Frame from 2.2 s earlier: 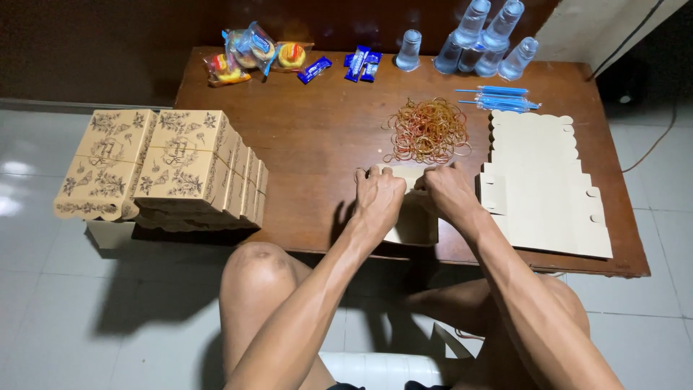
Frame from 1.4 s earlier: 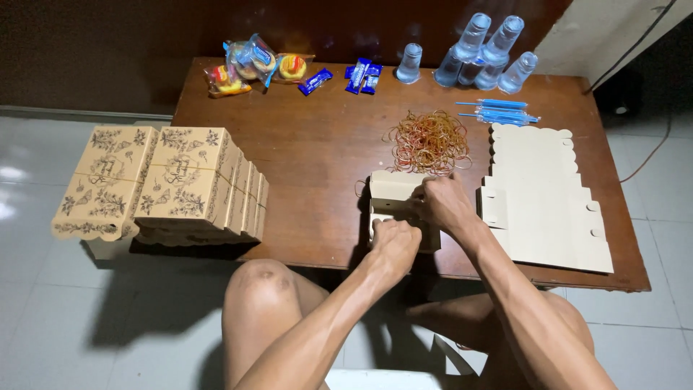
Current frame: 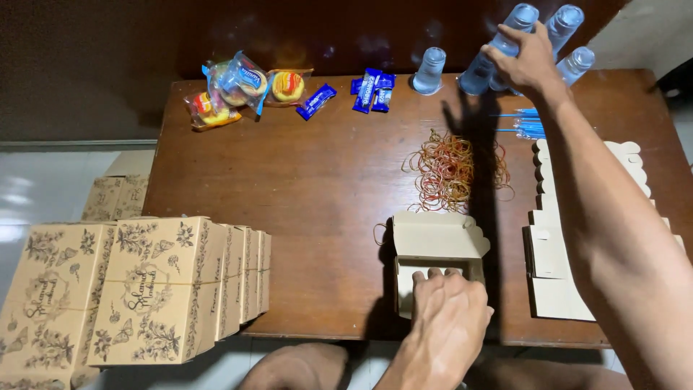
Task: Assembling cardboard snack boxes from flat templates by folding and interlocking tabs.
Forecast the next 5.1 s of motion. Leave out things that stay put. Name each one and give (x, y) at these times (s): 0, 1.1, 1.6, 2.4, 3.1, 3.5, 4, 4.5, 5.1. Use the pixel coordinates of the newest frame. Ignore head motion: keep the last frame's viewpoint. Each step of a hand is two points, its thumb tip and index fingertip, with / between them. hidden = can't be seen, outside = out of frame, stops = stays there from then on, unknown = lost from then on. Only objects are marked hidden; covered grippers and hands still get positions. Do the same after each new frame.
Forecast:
floral printed cardboard snack box: (439, 265) (445, 292) (450, 301) (450, 301) (441, 283) (436, 273) stops
clear sealed water cup: (513, 32) (486, 251) (472, 278) (463, 289) (450, 292) stops
left hand: (490, 308)/(473, 316) (442, 277)/(413, 251) (491, 312)/(450, 263) (448, 314)/(440, 277) (423, 297)/(433, 268) (421, 294)/(431, 263) (422, 294)/(431, 269) (418, 289)/(430, 270) (419, 291)/(429, 275)
right hand: (485, 49)/(502, 25) (473, 258)/(466, 232) (473, 275)/(469, 255) (476, 294)/(466, 261) (464, 293)/(462, 278) (461, 280)/(460, 270) (460, 271)/(460, 266) (459, 274)/(458, 266) (460, 285)/(459, 274)

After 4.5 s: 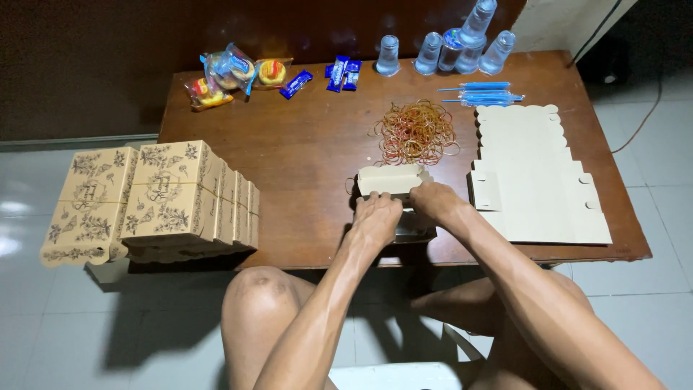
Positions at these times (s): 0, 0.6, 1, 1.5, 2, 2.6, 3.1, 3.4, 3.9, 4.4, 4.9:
blue wrapped candy bar: (296, 83) (296, 83) (296, 83) (296, 83) (296, 83) (296, 83) (306, 76) (305, 73) (303, 79) (313, 91) (333, 107)
left hand: (384, 224)/(393, 209) (385, 225)/(393, 213) (386, 226)/(393, 215) (400, 223)/(397, 209) (388, 173)/(383, 166) (309, 137)/(304, 132) (302, 118)/(296, 99) (296, 113)/(291, 90) (301, 105)/(294, 100) (306, 113)/(300, 105) (328, 121)/(319, 117)
right hand: (420, 214)/(420, 210) (421, 223)/(420, 215) (422, 223)/(420, 216) (428, 202)/(429, 198) (412, 202)/(416, 202) (404, 205)/(407, 201) (404, 207)/(412, 199) (405, 211)/(414, 197) (407, 207)/(415, 193) (404, 199)/(413, 198) (425, 192)/(427, 194)

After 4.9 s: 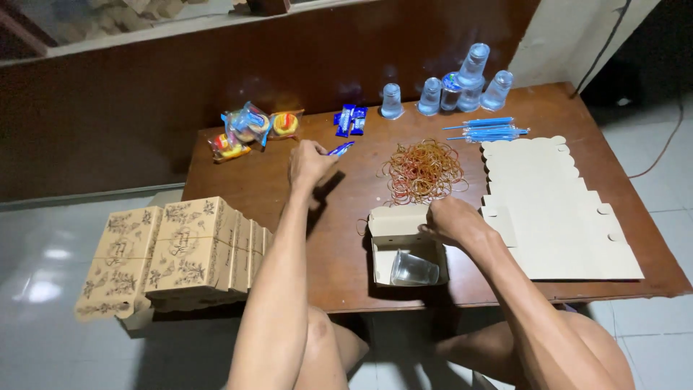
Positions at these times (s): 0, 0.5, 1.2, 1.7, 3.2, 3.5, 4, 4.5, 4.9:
floral printed cardboard snack box: (407, 247) (408, 253) (404, 248) (400, 246) (405, 250) (406, 260) (404, 263) (397, 255) (398, 247)
blue wrapped candy bar: (340, 149) (407, 250) (406, 249) (406, 261) (406, 261) hidden hidden hidden hidden
left hand: (336, 159)/(329, 155) (391, 248)/(392, 238) (404, 248)/(404, 230) (377, 225)/(361, 219) (394, 219)/(383, 216) (400, 224)/(383, 234) (399, 255)/(366, 240) (379, 249)/(363, 253) (381, 244)/(367, 255)
right hand: (429, 229)/(431, 231) (429, 258)/(423, 239) (419, 253)/(413, 236) (417, 235)/(417, 236) (462, 249)/(464, 247) (447, 228)/(453, 250) (416, 249)/(441, 281) (406, 250)/(423, 269) (425, 246)/(427, 257)

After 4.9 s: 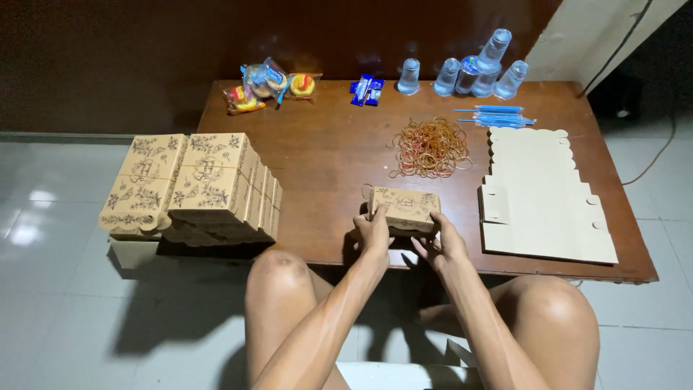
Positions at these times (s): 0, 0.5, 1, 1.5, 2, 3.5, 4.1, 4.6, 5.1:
floral printed cardboard snack box: (405, 210) (407, 210) (406, 210) (407, 210) (406, 209) (411, 214) (419, 211) (415, 180) (363, 148)
left hand: (390, 205)/(375, 217) (386, 208)/(374, 217) (385, 213)/(373, 218) (380, 216)/(374, 196) (388, 210)/(375, 197) (404, 208)/(383, 205) (413, 200)/(396, 198) (417, 177)/(395, 173) (362, 136)/(353, 146)
right hand: (431, 210)/(431, 223) (437, 214)/(439, 227) (435, 217)/(440, 230) (436, 218)/(453, 207) (438, 217)/(439, 201) (414, 219)/(425, 223) (425, 197)/(435, 215) (454, 164)/(429, 190) (379, 204)/(384, 200)

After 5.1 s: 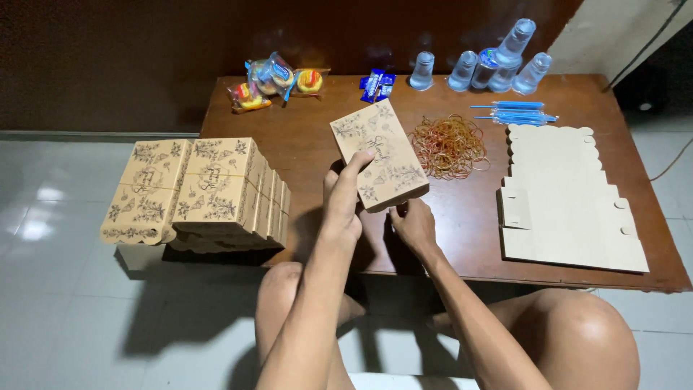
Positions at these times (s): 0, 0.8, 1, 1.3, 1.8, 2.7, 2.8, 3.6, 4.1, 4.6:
floral printed cardboard snack box: (379, 156) (428, 191) (452, 222) (461, 246) (455, 252) (469, 262) (473, 267) (462, 261) (459, 275) (456, 261)
rubber band: hidden hidden (495, 188) (474, 182) (452, 193) (450, 198) (450, 199) (456, 206) (458, 218) (472, 210)
left hand: (379, 145)/(367, 153) (430, 182)/(416, 171) (455, 216)/(441, 188) (463, 245)/(453, 198) (456, 253)/(453, 200) (467, 267)/(454, 210) (470, 268)/(456, 214) (461, 246)/(441, 223) (468, 254)/(448, 238) (462, 234)/(445, 235)
right hand: (392, 209)/(397, 204) (449, 185)/(447, 178) (490, 186)/(492, 181) (472, 177)/(474, 172) (460, 195)/(456, 197) (448, 195)/(449, 200) (459, 188)/(459, 197) (452, 197)/(485, 212) (450, 210)/(492, 217) (454, 200)/(499, 212)

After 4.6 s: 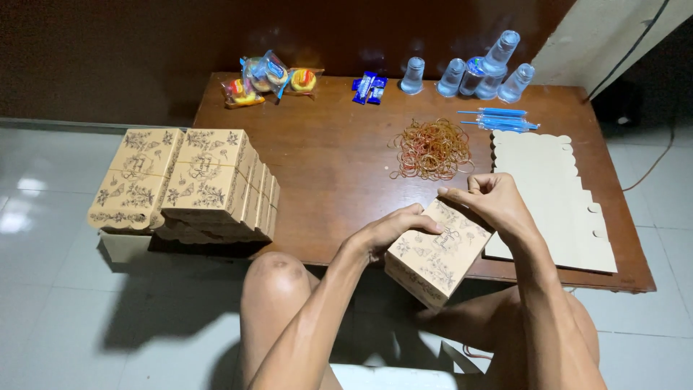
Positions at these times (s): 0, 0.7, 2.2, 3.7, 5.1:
floral printed cardboard snack box: (439, 252) (427, 238) (425, 229) (416, 191) (431, 181)
rubber band: (455, 205) (465, 206) (438, 206) (424, 183) (432, 178)
left hand: (445, 227)/(429, 229) (422, 209)/(433, 223) (423, 201)/(428, 214) (407, 178)/(401, 172) (408, 179)/(405, 180)
right hand: (439, 194)/(480, 207) (483, 217)/(484, 205) (454, 213)/(450, 208) (421, 191)/(439, 172) (432, 176)/(442, 162)

